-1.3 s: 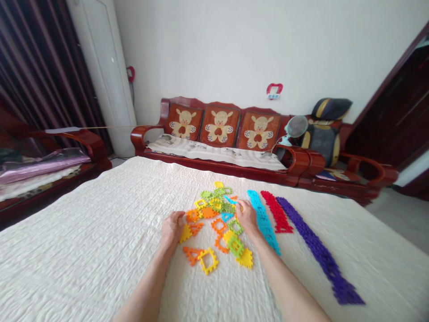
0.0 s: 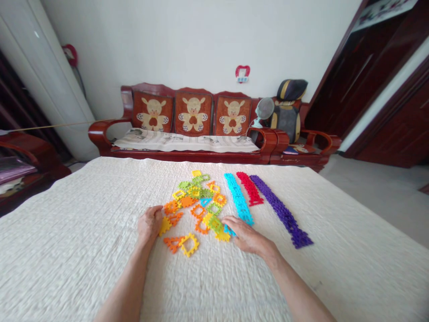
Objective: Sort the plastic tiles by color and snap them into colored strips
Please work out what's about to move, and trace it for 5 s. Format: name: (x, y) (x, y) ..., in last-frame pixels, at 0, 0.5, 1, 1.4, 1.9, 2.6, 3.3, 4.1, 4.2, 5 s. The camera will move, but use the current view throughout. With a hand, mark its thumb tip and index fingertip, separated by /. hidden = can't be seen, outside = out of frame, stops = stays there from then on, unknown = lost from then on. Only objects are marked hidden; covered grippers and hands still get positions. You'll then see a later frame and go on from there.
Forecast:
light blue triangle tile: (229, 231) (230, 234) (229, 234) (247, 222) (248, 226) (252, 226) (252, 226) hidden hidden hidden
light blue triangle tile: (205, 202) (205, 202) (205, 202) (205, 202) (205, 202) (204, 202) (214, 200) (248, 228) stops
left hand: (158, 211)/(162, 209) (158, 211)/(162, 209) (158, 211)/(162, 209) (158, 211)/(162, 209) (158, 211)/(162, 209) (158, 211)/(163, 208) (155, 212)/(160, 209) (154, 224)/(160, 218) (154, 224)/(159, 218) (151, 221)/(156, 213)
right hand: (240, 238)/(221, 223) (234, 246)/(225, 228) (234, 245)/(224, 229) (244, 227)/(248, 214) (244, 229)/(249, 217) (209, 204)/(205, 198) (216, 205)/(215, 194) (256, 237)/(254, 222) (255, 236)/(255, 222) (246, 230)/(243, 217)

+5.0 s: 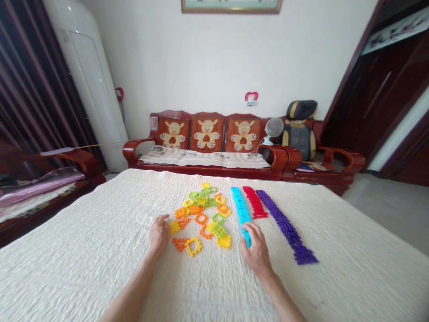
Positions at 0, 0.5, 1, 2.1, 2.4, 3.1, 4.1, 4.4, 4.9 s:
light blue triangle tile: (247, 239) (258, 241) (258, 241) hidden hidden hidden hidden hidden hidden
green square frame tile: hidden (210, 190) (210, 190) (205, 195) (215, 189) (221, 187) stops
green cutout square tile: hidden hidden hidden (201, 197) (201, 197) (201, 197) (202, 192) (212, 193) (212, 193)
left hand: (164, 222)/(168, 216) (175, 201)/(178, 198) stops
right hand: (244, 237)/(242, 225) (218, 194)/(219, 193) (207, 196)/(206, 197) (209, 201)/(202, 197) (219, 193)/(214, 186) (226, 190)/(223, 191) (208, 194)/(203, 191) (215, 193)/(211, 189) (209, 195)/(215, 190)

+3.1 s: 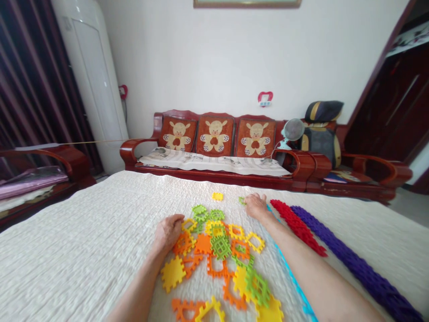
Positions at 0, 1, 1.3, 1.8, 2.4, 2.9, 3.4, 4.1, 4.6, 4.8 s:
green cutout square tile: (216, 215) (218, 209) (231, 210) (232, 210) (246, 198) (244, 202) stops
right hand: (249, 205)/(244, 206) (225, 211)/(217, 205) (236, 209)/(228, 203) (227, 212)/(233, 204) (243, 199)/(250, 196) (248, 194)/(251, 196) (242, 201)/(250, 199) (239, 203)/(247, 199) (238, 202)/(247, 198) (235, 200)/(243, 196)

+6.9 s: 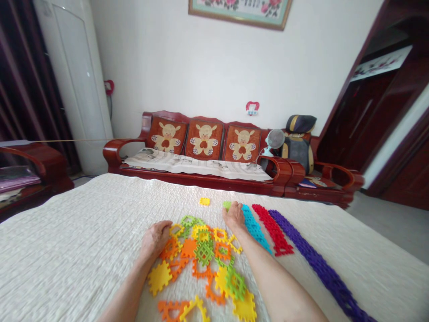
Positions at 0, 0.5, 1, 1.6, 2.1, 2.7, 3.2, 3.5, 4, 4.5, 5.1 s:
green square frame tile: hidden hidden hidden hidden (183, 219) (183, 219) (181, 219) (189, 209) (228, 210) stops
right hand: (227, 208)/(232, 206) (225, 208)/(231, 205) (215, 222)/(218, 221) (222, 233)/(226, 229) (212, 229)/(213, 223) (214, 226)/(212, 220) (181, 223)/(185, 217) (190, 214)/(193, 207) (228, 215)/(232, 208) stops

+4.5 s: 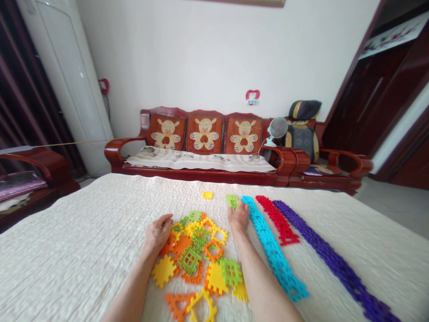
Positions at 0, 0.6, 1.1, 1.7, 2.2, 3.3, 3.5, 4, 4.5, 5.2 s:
green cutout square tile: (195, 216) (195, 216) (195, 216) (194, 216) (193, 210) (232, 205) (231, 204) (233, 207) (236, 211) hidden
green window tile: (231, 272) (231, 272) (231, 272) (231, 272) (231, 272) (231, 272) (231, 272) (231, 272) (242, 290) (238, 217)
solid yellow square tile: (241, 291) (241, 291) (241, 291) (241, 291) (241, 291) (241, 291) (241, 291) (241, 291) (239, 297) (223, 280)
left hand: (169, 221)/(171, 216) (169, 220)/(172, 217) (170, 220)/(172, 217) (168, 221)/(173, 216) (169, 221)/(173, 217) (170, 221)/(173, 217) (170, 220)/(173, 217) (163, 222)/(167, 217) (154, 247)/(159, 238) (158, 231)/(161, 226)
right hand: (232, 207)/(238, 202) (232, 209)/(238, 203) (232, 209)/(237, 202) (196, 218)/(199, 211) (193, 214)/(194, 204) (230, 206)/(237, 202) (229, 206)/(237, 201) (235, 208)/(232, 207) (242, 285)/(234, 263) (235, 222)/(239, 212)

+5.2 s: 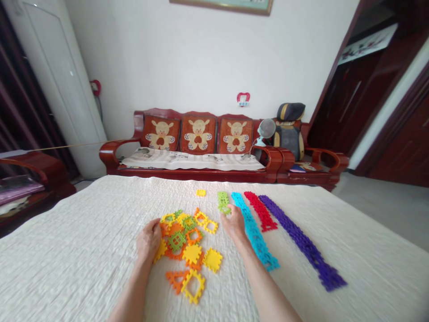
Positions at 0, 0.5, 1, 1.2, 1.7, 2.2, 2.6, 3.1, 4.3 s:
green lattice tile: (180, 226) (180, 226) (180, 226) (180, 226) (186, 219) (189, 215) (202, 206) (218, 215) (224, 206)
right hand: (224, 213)/(227, 206) (223, 206)/(228, 200) (223, 207)/(229, 201) (221, 204)/(226, 198) (187, 227)/(188, 213) (191, 222)/(190, 209) (202, 212)/(202, 199) (219, 219)/(221, 210) (222, 207)/(229, 201)

